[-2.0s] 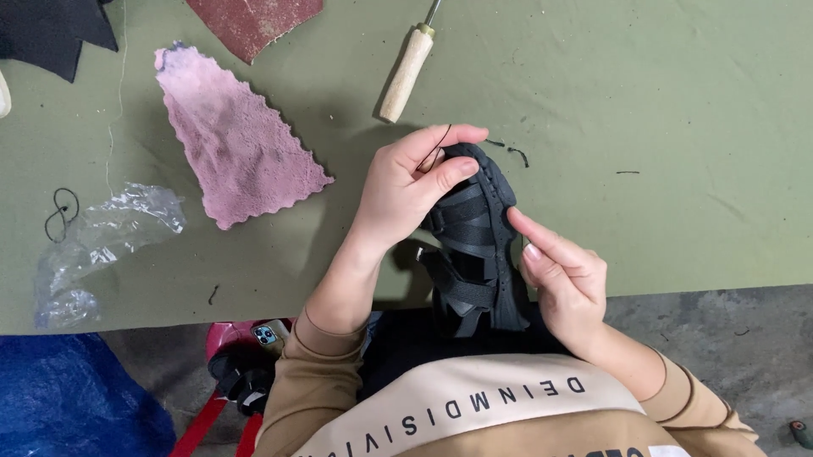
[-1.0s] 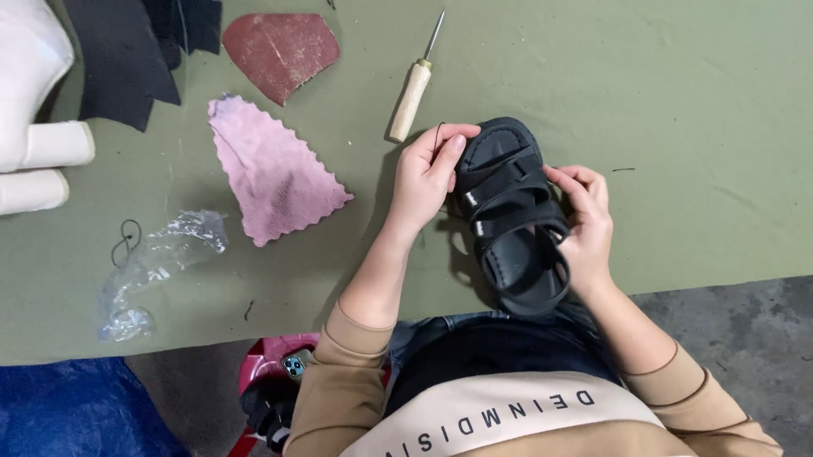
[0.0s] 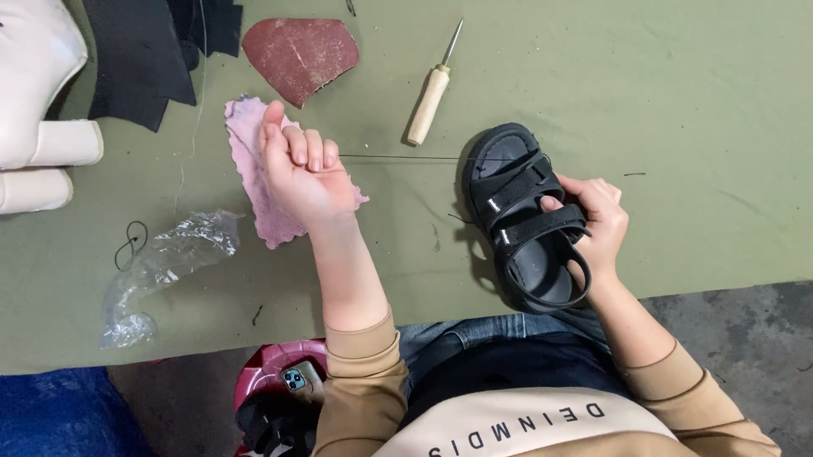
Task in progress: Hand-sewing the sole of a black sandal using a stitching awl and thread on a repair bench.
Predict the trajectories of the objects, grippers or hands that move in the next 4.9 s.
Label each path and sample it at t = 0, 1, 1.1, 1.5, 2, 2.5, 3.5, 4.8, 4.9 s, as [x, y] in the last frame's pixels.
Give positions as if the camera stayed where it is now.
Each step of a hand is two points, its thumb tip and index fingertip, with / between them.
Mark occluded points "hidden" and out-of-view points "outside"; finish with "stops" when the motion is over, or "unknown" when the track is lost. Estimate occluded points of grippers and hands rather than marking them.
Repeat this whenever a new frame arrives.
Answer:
black sandal: [523, 216] [524, 214] [526, 211] [518, 212] [544, 208] [584, 222] [573, 112] [559, 115] [529, 121]
long black sewing thread: [396, 156] [405, 114] [403, 96] [530, 128] stops
left hand: [270, 128]/[278, 107] [340, 113]/[322, 80] [360, 114]/[339, 73] [373, 122]/[355, 77] [412, 126]/[415, 96] [516, 215]/[557, 142] [478, 182]/[512, 137] [483, 175]/[510, 142] [459, 144]/[453, 96]
right hand: [540, 197]/[551, 181] [544, 194]/[553, 178] [546, 194]/[554, 178] [542, 194]/[550, 179] [572, 188]/[568, 187] [603, 215]/[581, 205] [602, 90]/[607, 53] [593, 87]/[592, 54] [545, 118]/[550, 73]

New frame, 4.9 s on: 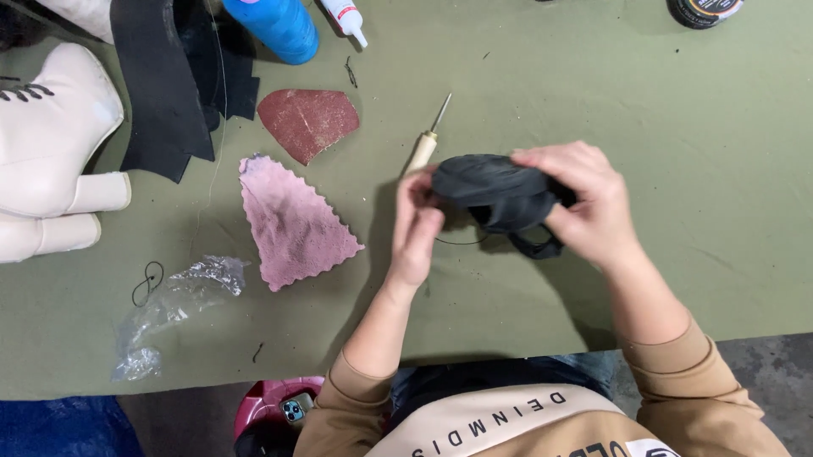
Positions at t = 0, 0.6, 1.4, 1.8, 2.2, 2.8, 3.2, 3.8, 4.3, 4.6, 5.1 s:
black sandal: [502, 197] [476, 197] [584, 181] [594, 165] [593, 158] [505, 240] [506, 246] [498, 248] [500, 267] [503, 266] [504, 244]
long black sewing thread: [460, 242] [460, 242] [460, 242] [460, 242] [460, 242] [460, 242] [539, 172] [582, 210] [624, 273] [623, 273] [549, 218]
left hand: [440, 215]/[438, 170] [423, 203]/[420, 155] [423, 201]/[451, 173] [427, 204]/[457, 176] [430, 207]/[458, 178] [446, 201]/[455, 169] [464, 221]/[464, 189] [454, 218]/[458, 195] [451, 220]/[460, 201] [454, 221]/[463, 201] [458, 207]/[464, 188]
right hand: [514, 196]/[518, 160] [484, 199]/[481, 173] [595, 184]/[538, 106] [601, 162]/[559, 83] [597, 153]/[560, 79] [519, 237]/[514, 200] [561, 237]/[558, 197] [667, 236]/[664, 223] [700, 305]/[690, 277] [682, 303]/[667, 280] [565, 255]/[573, 191]

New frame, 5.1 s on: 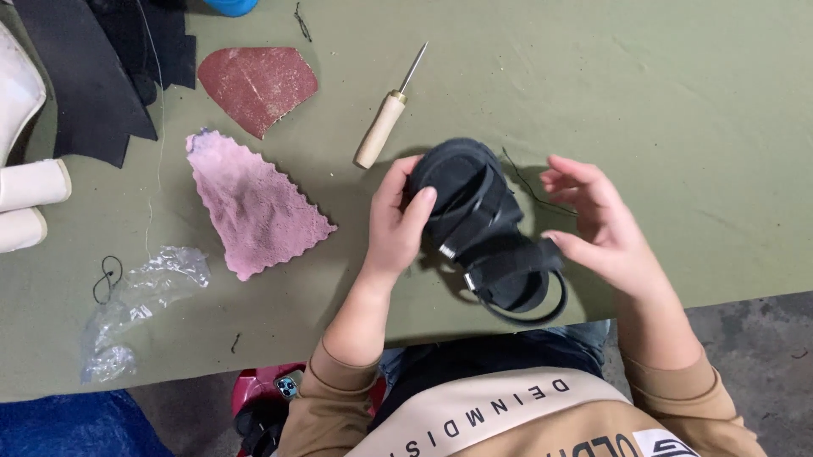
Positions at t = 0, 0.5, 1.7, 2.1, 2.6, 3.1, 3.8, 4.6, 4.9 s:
black sandal: [483, 228] [472, 205] [455, 199] [460, 196] [463, 200] [465, 205] [476, 211] stops
stitching awl with wooden handle: [382, 124] [382, 124] [382, 124] [382, 124] [293, 196] [345, 195] [437, 194] stops
long black sewing thread: [533, 193] [533, 193] [340, 149] [372, 199] stops
left hand: [429, 188]/[434, 165] [432, 178]/[416, 153] [282, 120]/[288, 112] [374, 139]/[358, 113] [282, 210]/[269, 155] unknown
right hand: [552, 234]/[561, 161] [488, 220]/[503, 152] [486, 188]/[460, 173] [486, 179]/[479, 166] [492, 175]/[488, 163] [495, 186]/[498, 172] [515, 191]/[515, 179] stops

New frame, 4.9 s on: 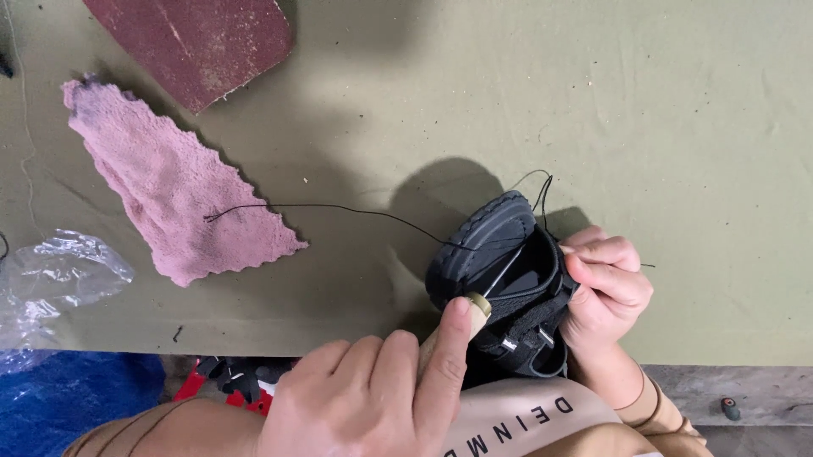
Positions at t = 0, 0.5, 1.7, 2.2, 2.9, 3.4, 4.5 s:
black sandal: [506, 286] [501, 282] [496, 265] [491, 266] [519, 267] [528, 250] [537, 227]
stitching awl with wooden handle: [471, 315] [470, 309] [445, 284] [438, 288] [454, 271] [438, 270] [450, 255]
left hand: [455, 314]/[459, 300] [450, 311]/[463, 292] [456, 289]/[464, 265] [427, 311]/[456, 260] [438, 295]/[435, 258] [429, 292]/[408, 287] [446, 276]/[419, 267]
right hand: [567, 275]/[572, 264] [563, 275]/[568, 260] [547, 263]/[556, 246] [544, 260]/[551, 245] [537, 328]/[564, 250] [557, 316]/[568, 219] [578, 289]/[576, 208]

